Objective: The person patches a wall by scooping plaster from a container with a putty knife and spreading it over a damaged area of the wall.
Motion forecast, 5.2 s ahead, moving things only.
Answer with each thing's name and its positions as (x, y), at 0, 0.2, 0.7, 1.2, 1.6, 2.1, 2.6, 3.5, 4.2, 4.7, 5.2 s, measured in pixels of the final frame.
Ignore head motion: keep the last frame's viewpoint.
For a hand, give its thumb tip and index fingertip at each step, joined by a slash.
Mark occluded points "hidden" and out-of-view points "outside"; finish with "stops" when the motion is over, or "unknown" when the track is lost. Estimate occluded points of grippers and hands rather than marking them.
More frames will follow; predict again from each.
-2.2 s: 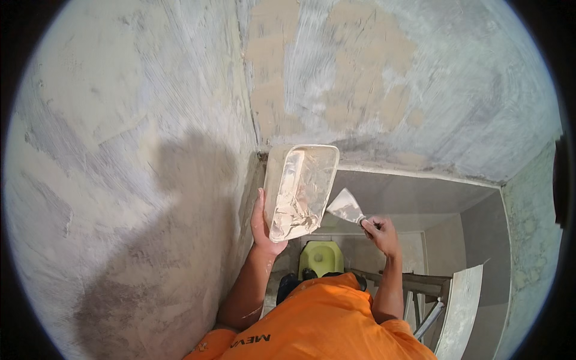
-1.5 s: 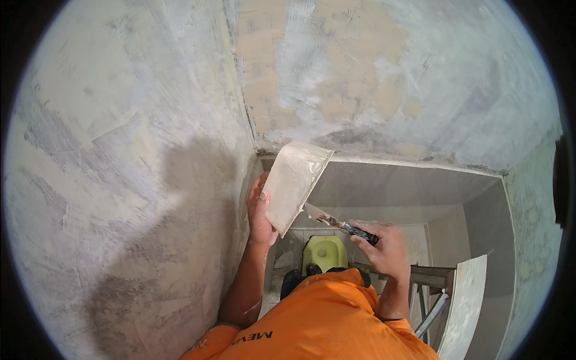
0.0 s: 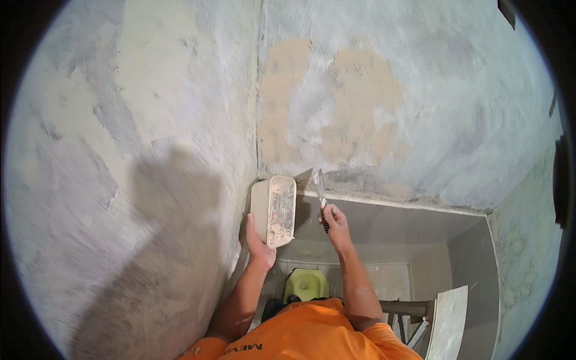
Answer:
translucent plastic plaster container: (274, 211) (272, 212) (268, 215) (270, 217) (272, 217) (268, 211) (274, 214) (268, 221) (268, 220) (271, 218) (275, 220)
putty knife with black and red handle: (322, 200) (314, 185) (324, 210) (305, 181) (332, 211) (328, 200) (324, 182) (300, 182) (315, 180) (315, 210) (317, 205)
right hand: (326, 207)/(319, 210) (314, 196)/(311, 195) (324, 218)/(323, 226) (306, 191)/(306, 198) (331, 219)/(333, 230) (326, 203)/(324, 214) (322, 192)/(321, 207) (300, 190)/(307, 198) (312, 188)/(312, 201) (312, 218)/(315, 232) (317, 212)/(315, 222)

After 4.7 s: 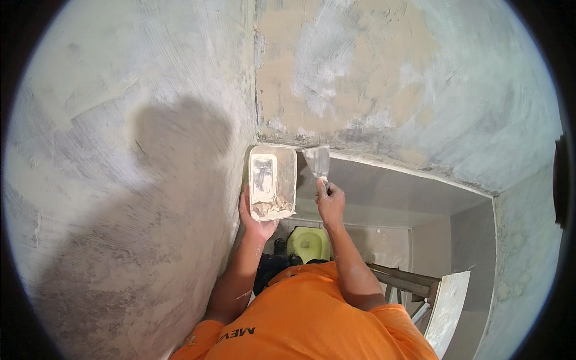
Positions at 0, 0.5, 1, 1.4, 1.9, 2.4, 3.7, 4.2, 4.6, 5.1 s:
translucent plastic plaster container: (273, 181) (277, 182) (274, 159) (284, 161) (275, 160) (268, 159) (275, 174) (287, 159) (277, 158) (276, 159)
putty knife with black and red handle: (321, 172) (324, 166) (314, 203) (323, 221) (344, 201) (327, 212) (315, 230) (379, 126) (332, 62) (329, 134)
left hand: (247, 187)/(263, 177) (250, 189)/(269, 180) (248, 179)/(276, 167) (260, 188)/(275, 171) (252, 185)/(267, 171) (246, 198)/(267, 170) (262, 182)/(261, 171) (253, 173)/(275, 160) (239, 178)/(266, 159) (236, 180)/(264, 159)
right hand: (318, 180)/(321, 196) (323, 174)/(322, 184) (320, 208)/(314, 226) (330, 229)/(324, 242) (335, 225)/(345, 196) (342, 228)/(341, 205) (341, 242)/(334, 230) (386, 142)/(375, 139) (336, 77)/(331, 82) (325, 145)/(322, 151)

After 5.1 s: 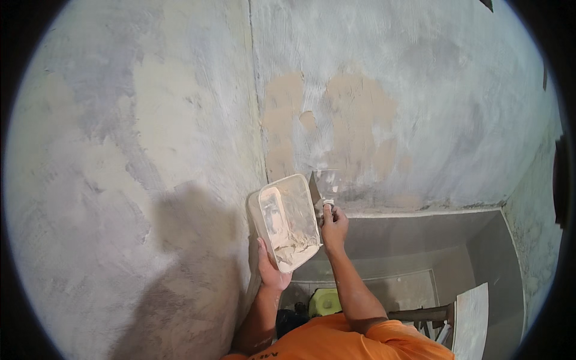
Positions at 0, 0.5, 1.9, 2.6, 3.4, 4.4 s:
putty knife with black and red handle: (328, 197) (313, 149) (330, 252) (342, 258) (312, 274) (338, 179)
left hand: (255, 239)/(276, 223) (248, 244)/(266, 227) (261, 242)/(280, 228) (250, 244)/(265, 227) (267, 242)/(265, 233) (266, 236)/(279, 225)
right hand: (325, 207)/(324, 213) (313, 154)/(304, 164) (326, 271)/(329, 255) (351, 273)/(352, 262) (320, 286)/(323, 289) (341, 193)/(335, 185)

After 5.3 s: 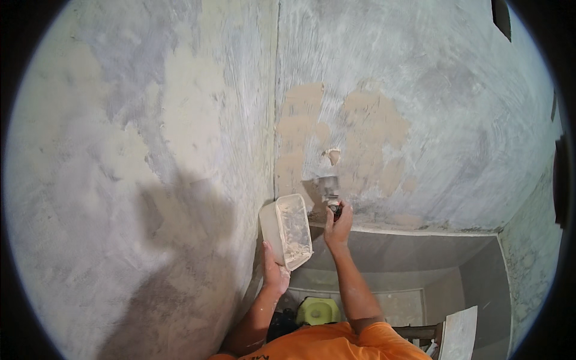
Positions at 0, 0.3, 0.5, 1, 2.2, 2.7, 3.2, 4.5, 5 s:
putty knife with black and red handle: (331, 198) (336, 179) (330, 181) (333, 198) (328, 225) (327, 212) (325, 185) (331, 187) (327, 231)
right hand: (331, 208)/(338, 200) (335, 184)/(331, 193) (330, 182)/(321, 191) (334, 198)/(324, 214) (328, 228)/(321, 242) (327, 213)/(322, 226) (327, 188)/(320, 204) (332, 191)/(324, 209) (327, 235)/(325, 249)

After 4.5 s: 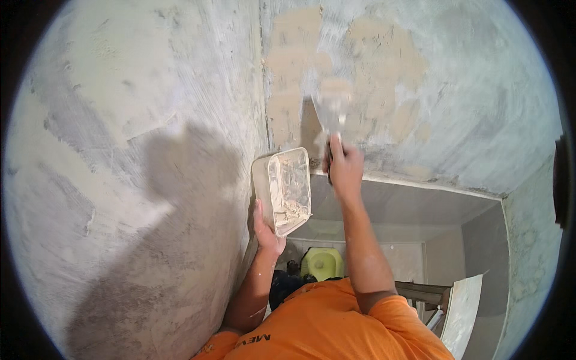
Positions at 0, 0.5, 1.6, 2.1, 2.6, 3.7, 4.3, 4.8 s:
translucent plastic plaster container: (283, 190) (287, 190) (279, 201) (283, 205) (286, 204) (283, 196) stops
putty knife with black and red handle: (333, 130) (329, 181) (312, 121) (308, 134) (326, 183) (328, 113) (357, 145) (364, 189)
left hand: (254, 201)/(272, 188) (258, 201)/(276, 187) (248, 212)/(265, 194) (258, 212)/(278, 199) (259, 213)/(277, 199) (252, 207)/(272, 193) stops
right hand: (334, 135)/(325, 157) (330, 186)/(327, 201) (312, 130)/(305, 147) (308, 147)/(310, 164) (329, 192)/(331, 205) (334, 124)/(331, 144) (357, 153)/(352, 171) (367, 196)/(362, 210)

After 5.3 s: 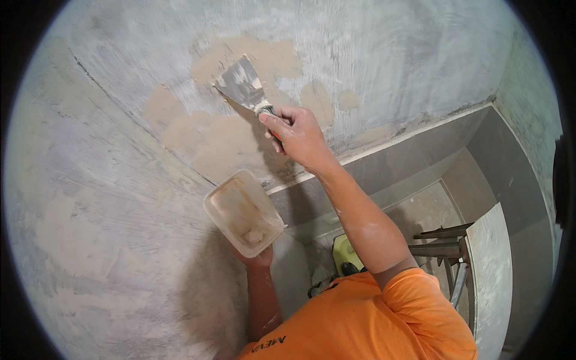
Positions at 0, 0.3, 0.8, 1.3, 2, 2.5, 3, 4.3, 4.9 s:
translucent plastic plaster container: (245, 213) (238, 203) (241, 192) (241, 197) (246, 189) (247, 191) (240, 186) (251, 188) (251, 189)
putty knife with black and red handle: (256, 101) (318, 177) (306, 125) (309, 160) (340, 141) (337, 140) (296, 98) (339, 163) (340, 158)
left hand: (226, 234)/(236, 211) (221, 226)/(231, 205) (218, 213)/(231, 193) (221, 220)/(229, 200) (219, 207)/(236, 190) (222, 211)/(237, 195) (221, 214)/(235, 198) (225, 207)/(242, 191) (227, 207)/(243, 194)
right hand: (263, 116)/(271, 135) (323, 187)/(324, 200) (310, 132)/(308, 148) (313, 169)/(315, 185) (343, 148)/(337, 162) (338, 143)/(336, 156) (303, 103)/(299, 114) (343, 171)/(344, 185) (343, 169)/(345, 181)

